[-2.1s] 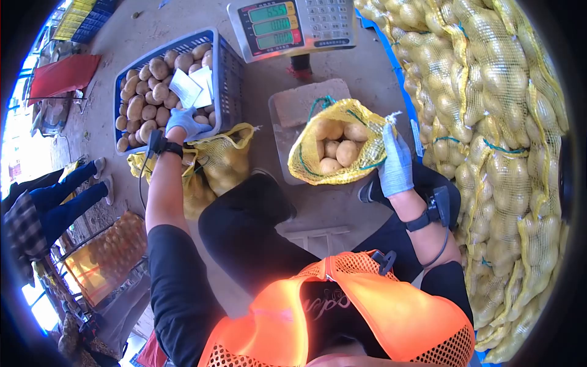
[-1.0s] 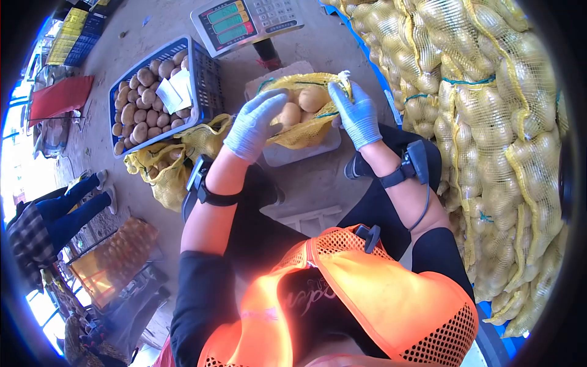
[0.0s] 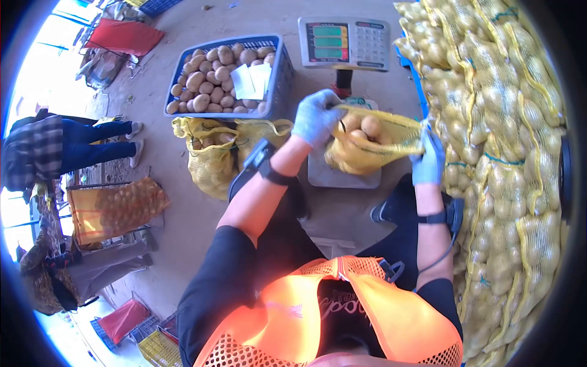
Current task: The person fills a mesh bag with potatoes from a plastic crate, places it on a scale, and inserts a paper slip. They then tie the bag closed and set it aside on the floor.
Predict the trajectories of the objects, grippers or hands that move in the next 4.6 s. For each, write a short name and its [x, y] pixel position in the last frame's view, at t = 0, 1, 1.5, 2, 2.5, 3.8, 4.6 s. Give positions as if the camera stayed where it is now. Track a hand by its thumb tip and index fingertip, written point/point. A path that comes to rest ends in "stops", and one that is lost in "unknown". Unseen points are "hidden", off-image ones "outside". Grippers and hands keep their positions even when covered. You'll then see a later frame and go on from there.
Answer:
yellow mesh bag of potatoes: [365, 140] [373, 133] [381, 150] [381, 149] [368, 166] [398, 158] [373, 158]
white paper slip: [242, 82] [250, 59] [379, 152] [373, 142] hidden hidden hidden
left hand: [345, 115]/[338, 112] [260, 66]/[257, 70] [379, 146]/[384, 134] [361, 46]/[361, 52] [418, 66]/[414, 62] [411, 163]/[413, 151] [306, 106]/[309, 120]
right hand: [423, 130]/[420, 128] [410, 135]/[409, 131] [403, 145]/[404, 141] [392, 148]/[399, 138] [376, 134]/[373, 135] [355, 160]/[359, 147] [383, 143]/[374, 137]

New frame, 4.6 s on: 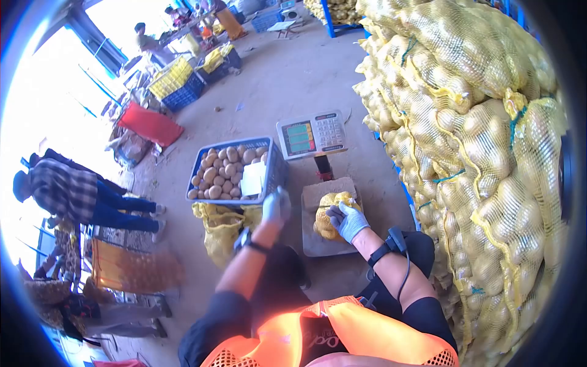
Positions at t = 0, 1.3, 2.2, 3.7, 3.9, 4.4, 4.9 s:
yellow mesh bag of potatoes: [332, 216] [337, 214] [336, 208] [339, 216] [336, 219] [325, 230] [510, 107]
left hand: [279, 187]/[281, 196] [316, 254]/[316, 251] [329, 223]/[327, 222] [336, 217]/[331, 215] [331, 218]/[329, 221] [291, 235]/[308, 239] [375, 180]/[418, 153]
right hand: [340, 203]/[336, 202] [341, 198]/[337, 200] [323, 214]/[324, 208] [337, 209]/[335, 211] [336, 208]/[340, 205] [326, 216]/[329, 217] unknown

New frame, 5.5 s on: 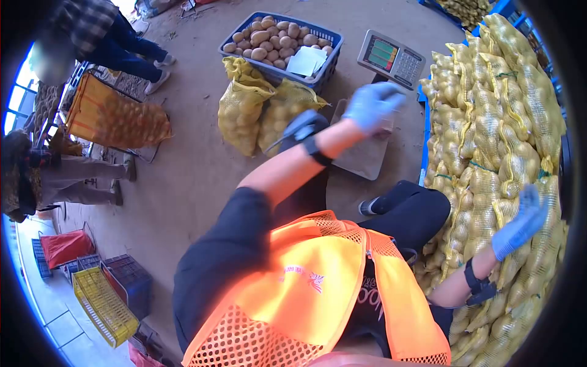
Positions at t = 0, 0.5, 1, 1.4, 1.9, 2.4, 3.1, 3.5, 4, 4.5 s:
yellow mesh bag of potatoes: [241, 115] [237, 103] [248, 110] [237, 128] [212, 149] [350, 149] [378, 124] [372, 125] [371, 130] [362, 120]
left hand: [405, 102]/[404, 100] [271, 99]/[261, 90] [237, 89]/[239, 91] [210, 115]/[217, 117] [128, 91]/[144, 79] outside [388, 52]/[388, 57] [375, 70]/[373, 72] [359, 160]/[351, 152] [368, 119]/[359, 115]
right hand: [537, 208]/[542, 193] [444, 193]/[458, 192] [443, 191]/[449, 195] [440, 192]/[447, 198] [364, 170]/[381, 143] [434, 117]/[447, 97] [417, 131]/[419, 138] [402, 120]/[405, 124] [434, 109]/[447, 111] [406, 107]/[407, 110]

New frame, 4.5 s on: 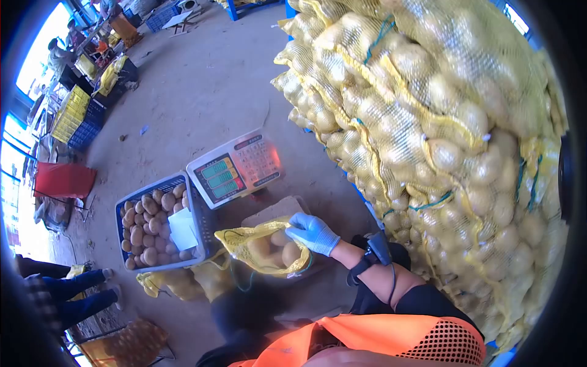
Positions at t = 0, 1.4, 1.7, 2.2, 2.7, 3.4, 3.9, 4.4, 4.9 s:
yellow mesh bag of potatoes: [268, 250] [284, 250] [288, 251] [289, 253] [290, 257] [280, 260] [281, 258] [293, 258] [287, 262]
handful of potatoes: hidden hidden hidden hidden hidden [168, 251] [290, 258] hidden hidden
left hand: [274, 234]/[264, 236] [285, 275]/[284, 273] [301, 245]/[300, 232] [311, 250]/[311, 235] [314, 253]/[309, 237] [149, 250]/[157, 240] [290, 253]/[293, 246] [274, 239]/[271, 231] [289, 238]/[280, 235]
right hand: [287, 230]/[292, 229] [300, 220]/[296, 220] [302, 221]/[297, 226] [307, 215]/[303, 221] [307, 211]/[302, 215] [306, 202]/[314, 210] [287, 224]/[291, 223] [299, 221]/[304, 225] [287, 239]/[294, 238]

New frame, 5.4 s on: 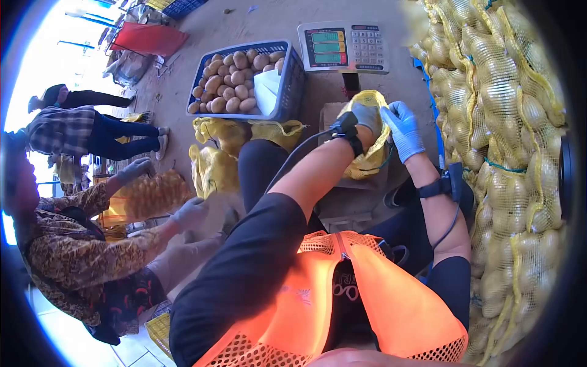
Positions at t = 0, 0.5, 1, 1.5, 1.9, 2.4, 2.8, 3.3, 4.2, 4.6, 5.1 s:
yellow mesh bag of potatoes: [367, 138] [358, 141] [357, 133] [354, 143] [358, 135] stops
handful of potatoes: hidden [352, 134] [342, 118] [354, 140] [312, 105] hidden hidden hidden hidden hidden hidden
left hand: [377, 122]/[371, 120] [367, 109]/[367, 116] [364, 98]/[364, 102] [359, 134]/[359, 131] [329, 72]/[344, 72] [230, 84]/[239, 87] [255, 109]/[258, 111] [280, 98]/[282, 101] [263, 122]/[268, 122] [244, 188]/[243, 168] [217, 166]/[219, 169]
right hand: [383, 107]/[387, 113] [388, 103]/[393, 109] [383, 101]/[386, 106] [372, 112]/[379, 115] [384, 98]/[390, 103] [446, 77]/[445, 93] [467, 90]/[461, 93] [462, 136]/[461, 136] [451, 132]/[453, 131] [466, 127]/[463, 127] [457, 130]/[456, 131]

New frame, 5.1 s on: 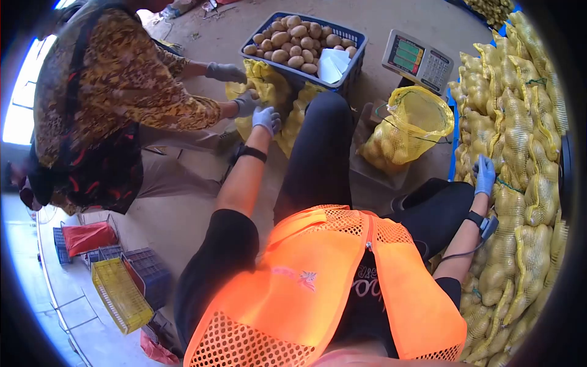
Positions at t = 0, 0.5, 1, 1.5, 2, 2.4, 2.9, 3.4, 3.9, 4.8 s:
yellow mesh bag of potatoes: [405, 130] [405, 130] [404, 136] [411, 129] [411, 129] [411, 129] [411, 129] [411, 129] [410, 127] [456, 154]
white paper slip: [333, 65] [333, 65] [333, 65] [333, 65] [333, 65] [333, 65] [335, 61] [335, 61] [398, 27] hidden
left hand: [267, 106]/[269, 109] [419, 83]/[422, 79] [391, 127]/[388, 116] [416, 136]/[418, 128] [332, 41]/[321, 38] [334, 79]/[325, 73] [335, 78]/[328, 77] [332, 79]/[329, 77] [394, 42]/[394, 41] [462, 141]/[466, 136]
right hand: [480, 155]/[479, 156] [452, 113]/[468, 118] [436, 136]/[437, 131] [454, 125]/[461, 120] [486, 128]/[484, 128] [469, 116]/[469, 116] [457, 116]/[456, 116] [455, 118]/[455, 117] [444, 119]/[443, 116] [519, 161]/[509, 151]

